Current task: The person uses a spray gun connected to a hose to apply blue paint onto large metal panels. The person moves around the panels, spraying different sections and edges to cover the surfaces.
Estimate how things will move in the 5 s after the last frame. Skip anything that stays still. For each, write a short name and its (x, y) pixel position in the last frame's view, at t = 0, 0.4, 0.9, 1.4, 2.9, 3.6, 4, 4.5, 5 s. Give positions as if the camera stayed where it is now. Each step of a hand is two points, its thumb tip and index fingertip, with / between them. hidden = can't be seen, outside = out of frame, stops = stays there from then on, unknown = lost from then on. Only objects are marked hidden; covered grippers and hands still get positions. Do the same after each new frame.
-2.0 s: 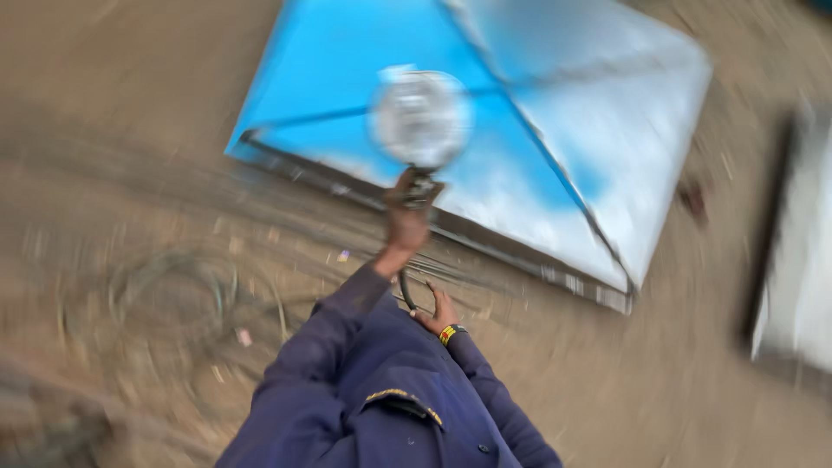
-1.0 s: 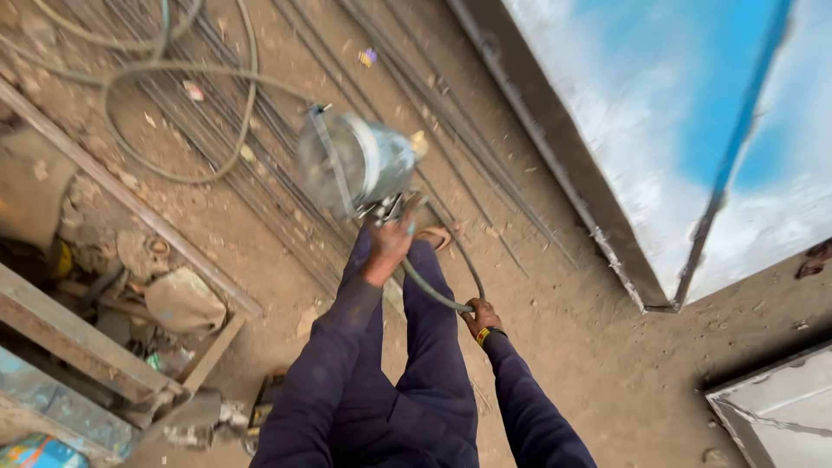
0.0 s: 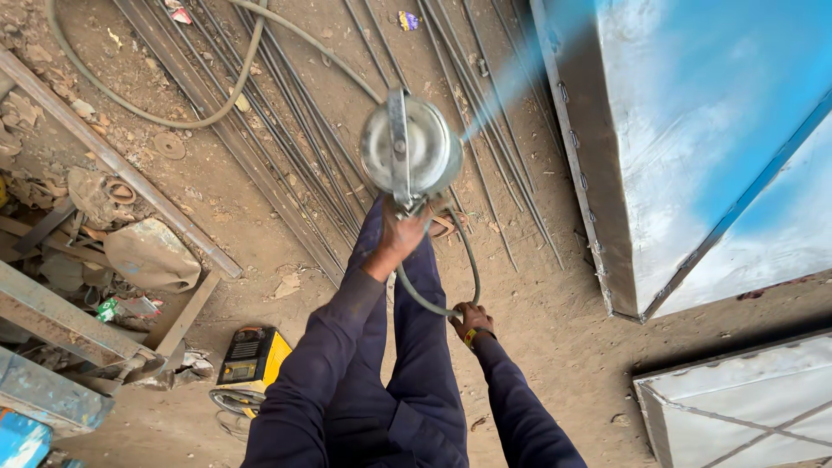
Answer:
metal paint spray gun with cup: (411, 151) (285, 22) (345, 73) outside (335, 50) (337, 62) (419, 171) (351, 117) (427, 177)
long grey-green air hose: (435, 309) (412, 231) (425, 293) (409, 221) (421, 285) (429, 269) (467, 327) (443, 283) (459, 328)
left hand: (412, 194)/(431, 182) (328, 35)/(307, 15) (388, 140)/(383, 132) (345, 27)/(333, 18) (392, 139)/(381, 118) (367, 98)/(354, 91) (445, 232)/(432, 212) (377, 130)/(359, 125) (441, 236)/(437, 227)
right hand: (449, 319)/(455, 310) (426, 254)/(436, 250) (437, 303)/(445, 294) (428, 251)/(436, 248) (435, 295)/(441, 285) (451, 288)/(458, 281) (487, 327)/(488, 317) (462, 301)/(467, 292) (480, 327)/(481, 318)

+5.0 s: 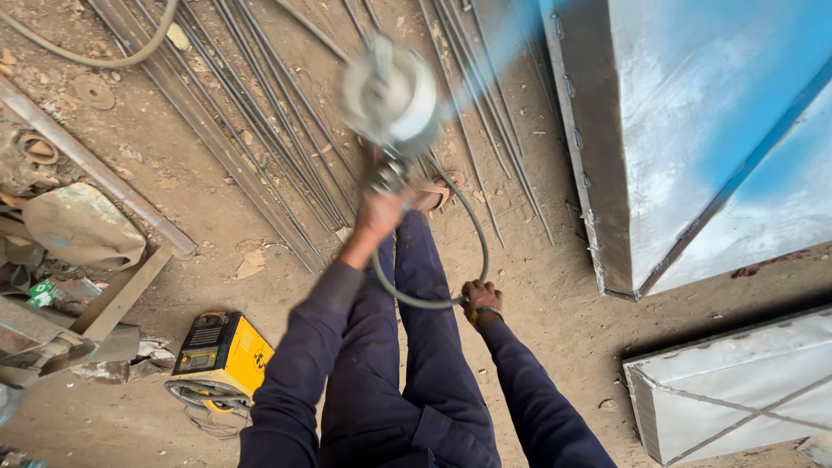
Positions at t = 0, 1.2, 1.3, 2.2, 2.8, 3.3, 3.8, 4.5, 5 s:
metal paint spray gun with cup: (393, 109) (383, 102) (391, 117) (471, 275) (423, 219) (415, 232) (463, 254) (467, 286) (419, 263)
long grey-green air hose: (438, 304) (438, 303) (443, 299) (494, 378) (483, 364) (487, 363) (487, 374) stops
left hand: (411, 185)/(406, 173) (414, 186)/(403, 174) (426, 198)/(413, 183) (489, 309)/(485, 303) (459, 270)/(452, 264) (456, 282)/(446, 277) (477, 303)/(466, 293) (485, 324)/(479, 317) (446, 310)/(441, 306)
right hand: (462, 303)/(464, 293) (461, 301)/(463, 291) (470, 298)/(471, 287) (510, 386)/(517, 379) (498, 370)/(502, 365) (502, 369)/(506, 364) (504, 375)/(508, 367) (494, 371)/(497, 363) (501, 374)/(504, 363)

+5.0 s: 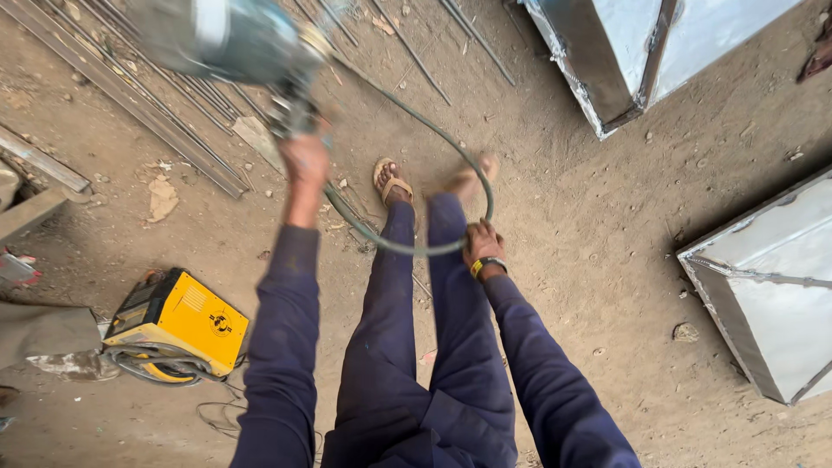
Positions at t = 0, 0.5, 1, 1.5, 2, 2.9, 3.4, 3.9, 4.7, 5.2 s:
metal paint spray gun with cup: (243, 47) (357, 115) (382, 139) (388, 142) (455, 200) (470, 215) (416, 208) (503, 238) (455, 344) outside
long grey-green air hose: (442, 250) (459, 294) (477, 305) (491, 298) (492, 315) (501, 317) (496, 304) (503, 329) (493, 344) (497, 410)
left hand: (330, 137)/(319, 130) (399, 177)/(390, 177) (427, 197)/(409, 186) (437, 203)/(426, 197) (487, 249)/(481, 244) (512, 257)/(501, 251) (465, 251)/(463, 247) (525, 288)/(514, 283) (510, 369)/(501, 362) outside
right hand: (466, 246)/(467, 231) (480, 292)/(478, 279) (498, 291)/(495, 279) (515, 284)/(513, 275) (508, 312)/(507, 294) (518, 311)/(513, 296) (512, 303)/(510, 290) (521, 318)/(515, 305) (510, 341)/(505, 323) (509, 408)/(508, 395)

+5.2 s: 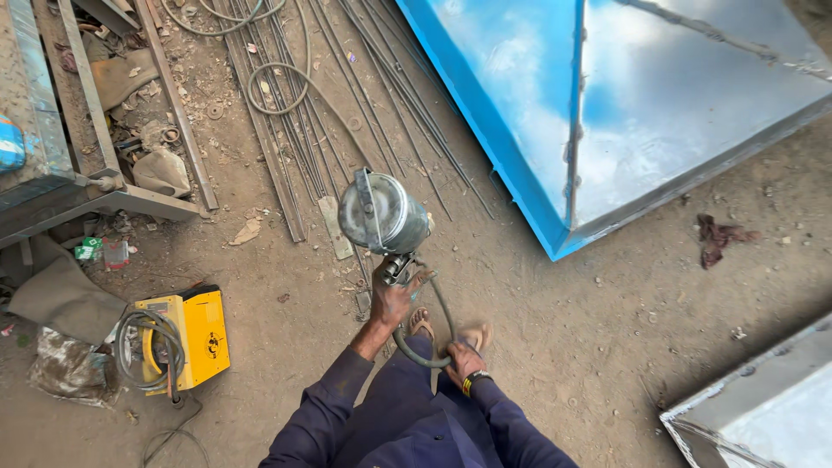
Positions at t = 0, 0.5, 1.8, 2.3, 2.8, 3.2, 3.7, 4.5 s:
metal paint spray gun with cup: (386, 220) (484, 325) (611, 381) (704, 410) (595, 361) (549, 280) (502, 248) (489, 261)
long grey-green air hose: (433, 364) (495, 466) (537, 345) (579, 406) (607, 435) (551, 400) (481, 391) (450, 405)
left hand: (423, 273)/(419, 264) (520, 398)/(511, 384) (609, 405)/(593, 383) (684, 421)/(666, 395) (640, 385)/(634, 380) (593, 309)/(590, 303) (504, 291)/(508, 286) (490, 300)/(489, 294)
right hand: (444, 366)/(444, 347) outside/(511, 459) (603, 463)/(599, 431) outside/(634, 416) (615, 443)/(614, 433) (569, 408)/(569, 397) (495, 398)/(500, 393) (462, 413)/(469, 411)

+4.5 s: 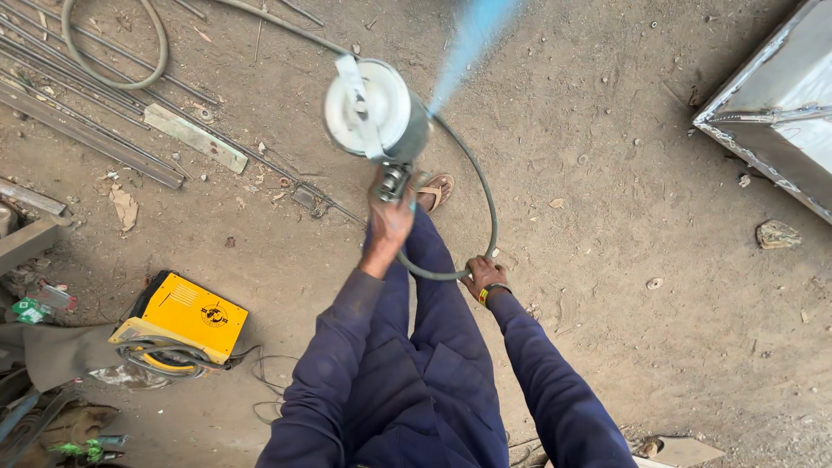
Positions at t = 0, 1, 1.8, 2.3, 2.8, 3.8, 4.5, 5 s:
metal paint spray gun with cup: (380, 121) outside outside outside outside outside outside (280, 58)
long grey-green air hose: (446, 277) (390, 224) (373, 174) (389, 196) (367, 161) (393, 188) (367, 167) (426, 236)
left hand: (413, 182)/(408, 173) (352, 61)/(331, 46) outside (304, 26)/(288, 16) outside (219, 44)/(196, 30) outside (331, 120)/(323, 120)
right hand: (462, 279)/(468, 269) (398, 229)/(409, 219) (386, 181)/(396, 180) (407, 202)/(415, 195) (390, 170)/(404, 166) (415, 194)/(426, 187) (387, 179)/(400, 172) (446, 233)/(452, 222)

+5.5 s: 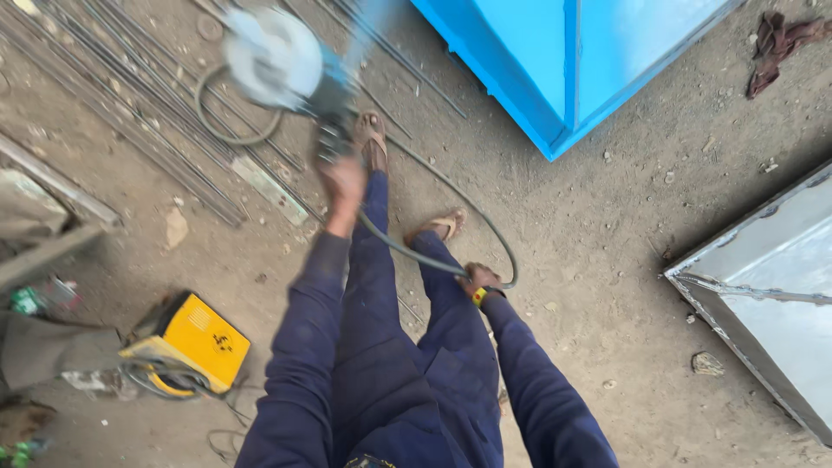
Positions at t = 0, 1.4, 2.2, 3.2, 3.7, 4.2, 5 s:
metal paint spray gun with cup: (294, 74) outside outside outside outside outside outside
long grey-green air hose: (439, 265) (360, 197) (371, 188) (412, 181) (422, 159) (439, 212) (423, 178)
left hand: (361, 149)/(341, 142) outside outside outside outside (432, 22)/(412, 2) outside
right hand: (456, 278)/(466, 272) (374, 208)/(391, 202) (388, 202)/(402, 195) (431, 197)/(439, 197) (438, 176)/(447, 174) (464, 220)/(464, 214) (440, 190)/(445, 183)

